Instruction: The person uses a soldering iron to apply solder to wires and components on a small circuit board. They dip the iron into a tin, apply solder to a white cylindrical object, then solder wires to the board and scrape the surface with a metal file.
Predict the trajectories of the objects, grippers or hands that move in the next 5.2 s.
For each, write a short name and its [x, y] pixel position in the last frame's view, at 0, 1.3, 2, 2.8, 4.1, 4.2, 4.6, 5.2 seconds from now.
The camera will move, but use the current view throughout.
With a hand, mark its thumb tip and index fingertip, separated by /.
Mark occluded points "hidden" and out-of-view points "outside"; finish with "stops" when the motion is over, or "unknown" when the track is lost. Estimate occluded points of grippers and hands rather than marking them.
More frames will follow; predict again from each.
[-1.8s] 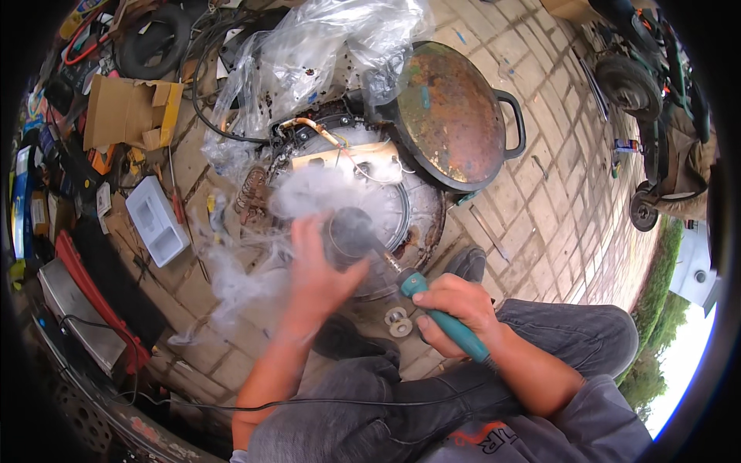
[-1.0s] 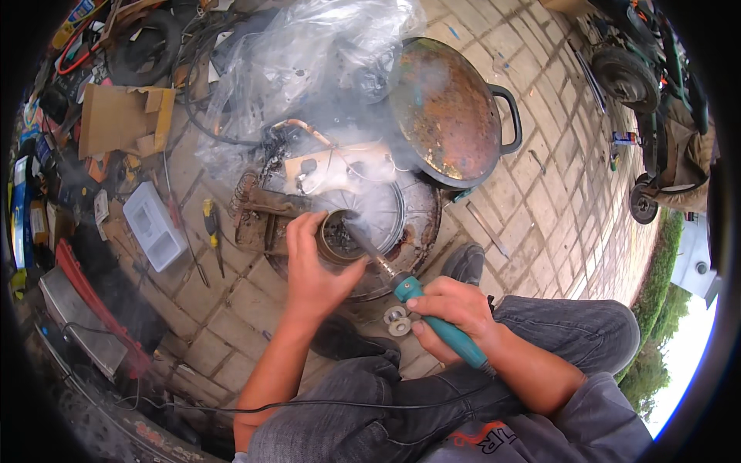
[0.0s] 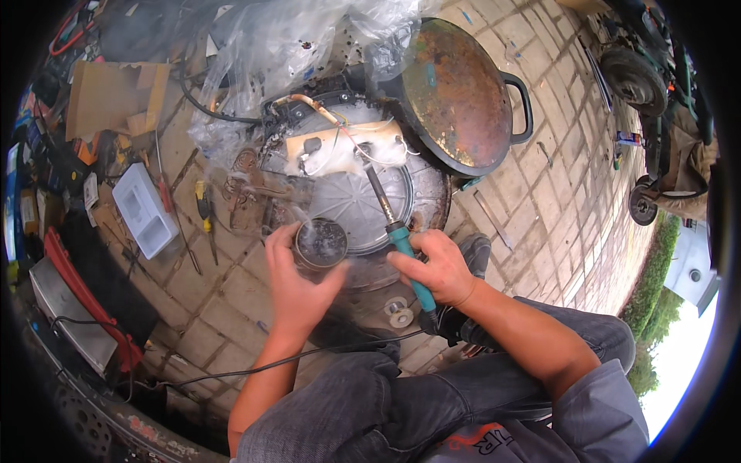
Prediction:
teal-handled soldering iron: [398, 234] [400, 246] [411, 269] [399, 233] [380, 293] [381, 285] [376, 281] [413, 262]
small round flux tin: [321, 245] [318, 245] [313, 241] [335, 233] [291, 228] [293, 229] [296, 232] [302, 233]
left hand: [338, 264]/[297, 226] [334, 262]/[295, 225] [336, 261]/[288, 223] [354, 254]/[311, 213] [305, 247]/[264, 207] [302, 247]/[266, 206] [309, 254]/[273, 210] [322, 254]/[277, 210]
right hand: [404, 273]/[392, 257] [406, 285]/[391, 272] [405, 287]/[417, 276] [401, 236]/[403, 241] [383, 309]/[401, 288] [382, 304]/[400, 283] [380, 300]/[398, 280] [417, 266]/[407, 269]

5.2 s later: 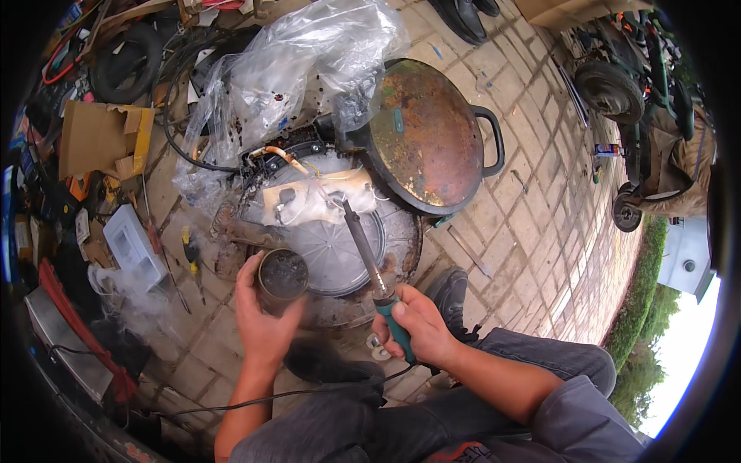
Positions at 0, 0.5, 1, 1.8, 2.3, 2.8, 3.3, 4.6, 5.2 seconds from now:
teal-handled soldering iron: [386, 302] [359, 320] [366, 321] [360, 322] [380, 285] [374, 276] stops
small round flux tin: [282, 277] [282, 276] [271, 269] [286, 274] [248, 314] [225, 308] [230, 302] stops
white spool of solder wire: [379, 346] [379, 346] [379, 346] [379, 346] [379, 346] [379, 346] [379, 346] [293, 302] [297, 242]
left hand: [302, 296]/[259, 256] [291, 294]/[258, 254] [292, 290]/[252, 254] [300, 296]/[265, 256] [268, 325]/[218, 303] [241, 315]/[206, 306] [250, 324]/[227, 311] [317, 312]/[283, 276] [307, 257]/[273, 220]
right hand: [389, 306]/[380, 309] [365, 340]/[380, 324] [373, 328]/[370, 331] [365, 336]/[374, 327] [379, 294]/[380, 300] [377, 284]/[376, 292] stops

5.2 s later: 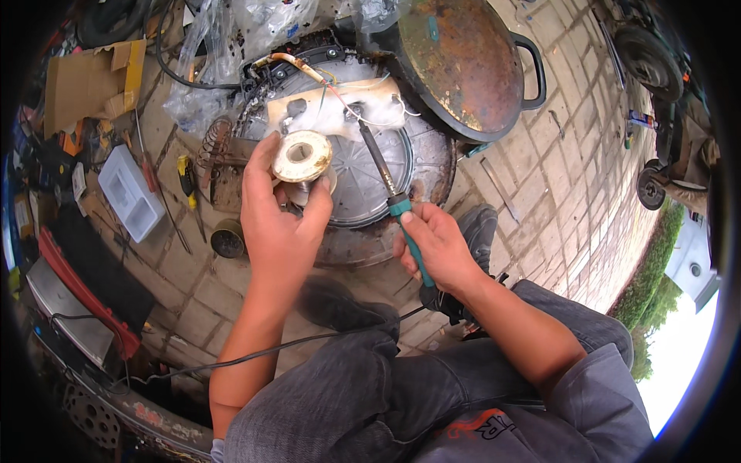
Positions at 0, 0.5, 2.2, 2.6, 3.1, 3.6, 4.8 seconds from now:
white spool of solder wire: [304, 162] [314, 133] stops
left hand: [318, 180]/[275, 137] [324, 152]/[285, 110] stops

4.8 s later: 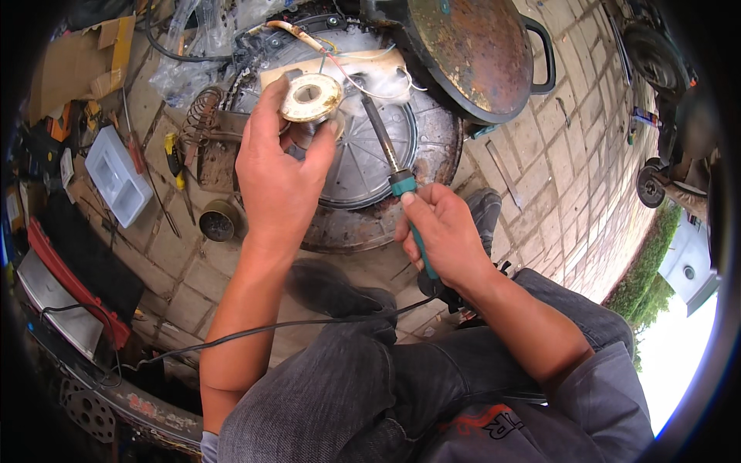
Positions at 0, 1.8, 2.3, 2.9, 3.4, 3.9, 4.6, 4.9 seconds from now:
white spool of solder wire: [313, 104] hidden [302, 115] [306, 111] [313, 103] [317, 103] [299, 114] [294, 121]

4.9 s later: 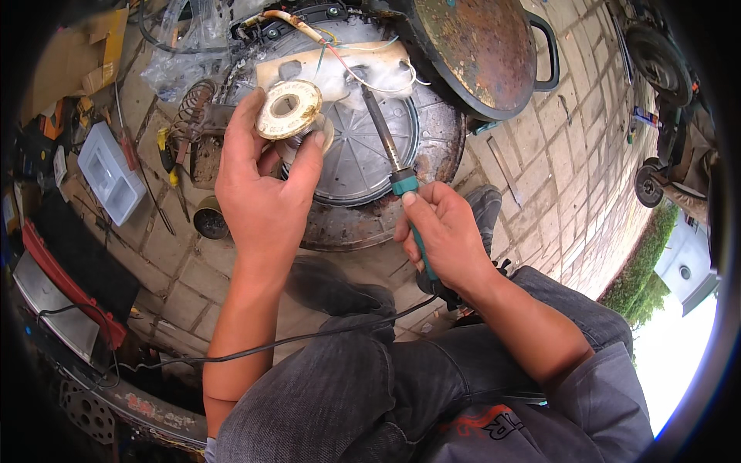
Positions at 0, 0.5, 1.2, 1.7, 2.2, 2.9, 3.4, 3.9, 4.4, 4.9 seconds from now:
teal-handled soldering iron: [404, 182] [403, 181] [405, 182] [406, 182] [406, 183] [405, 183] [406, 188] [404, 181] [401, 208] [397, 234]
white spool of solder wire: [292, 116] [292, 115] hidden hidden hidden [300, 115] [300, 115] [298, 121] [299, 121] [261, 209]

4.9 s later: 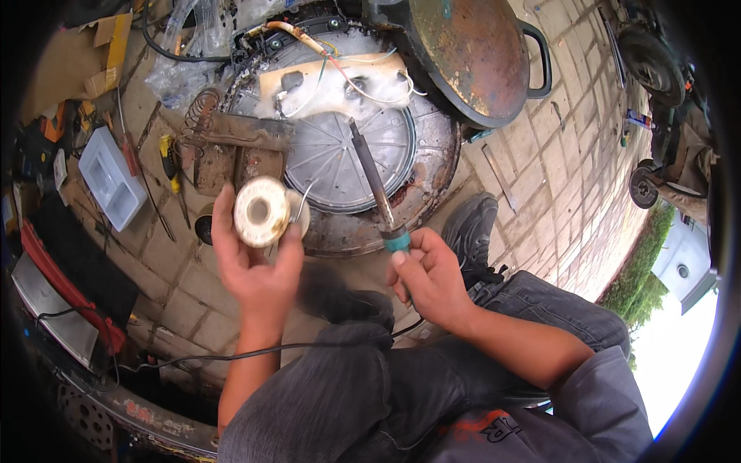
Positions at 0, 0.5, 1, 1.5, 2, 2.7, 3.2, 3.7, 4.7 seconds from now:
teal-handled soldering iron: [396, 240] [410, 252] [464, 205] [477, 158] [484, 148] [485, 149] [456, 111] [417, 108] [423, 140]
white spool of solder wire: [266, 213] [262, 279] stops
thin white appliance wire: [389, 101] [389, 101] [389, 101] [398, 91] [393, 91] [400, 84] [408, 119] [379, 129] [366, 132]
left hand: [289, 226]/[227, 187] [275, 277]/[246, 271] [221, 370]/[223, 363] [390, 98]/[356, 95] [403, 95]/[379, 99] [398, 86]/[398, 95] [384, 128]/[387, 125] [371, 138]/[377, 139] [356, 128]/[356, 135]
right hand: [393, 252]/[396, 251] [403, 278]/[396, 254] [462, 244]/[437, 214] [465, 184]/[452, 162] [476, 174]/[459, 151] [477, 172]/[463, 156] [424, 116]/[421, 121] [383, 127]/[374, 123] [412, 172]/[389, 134]

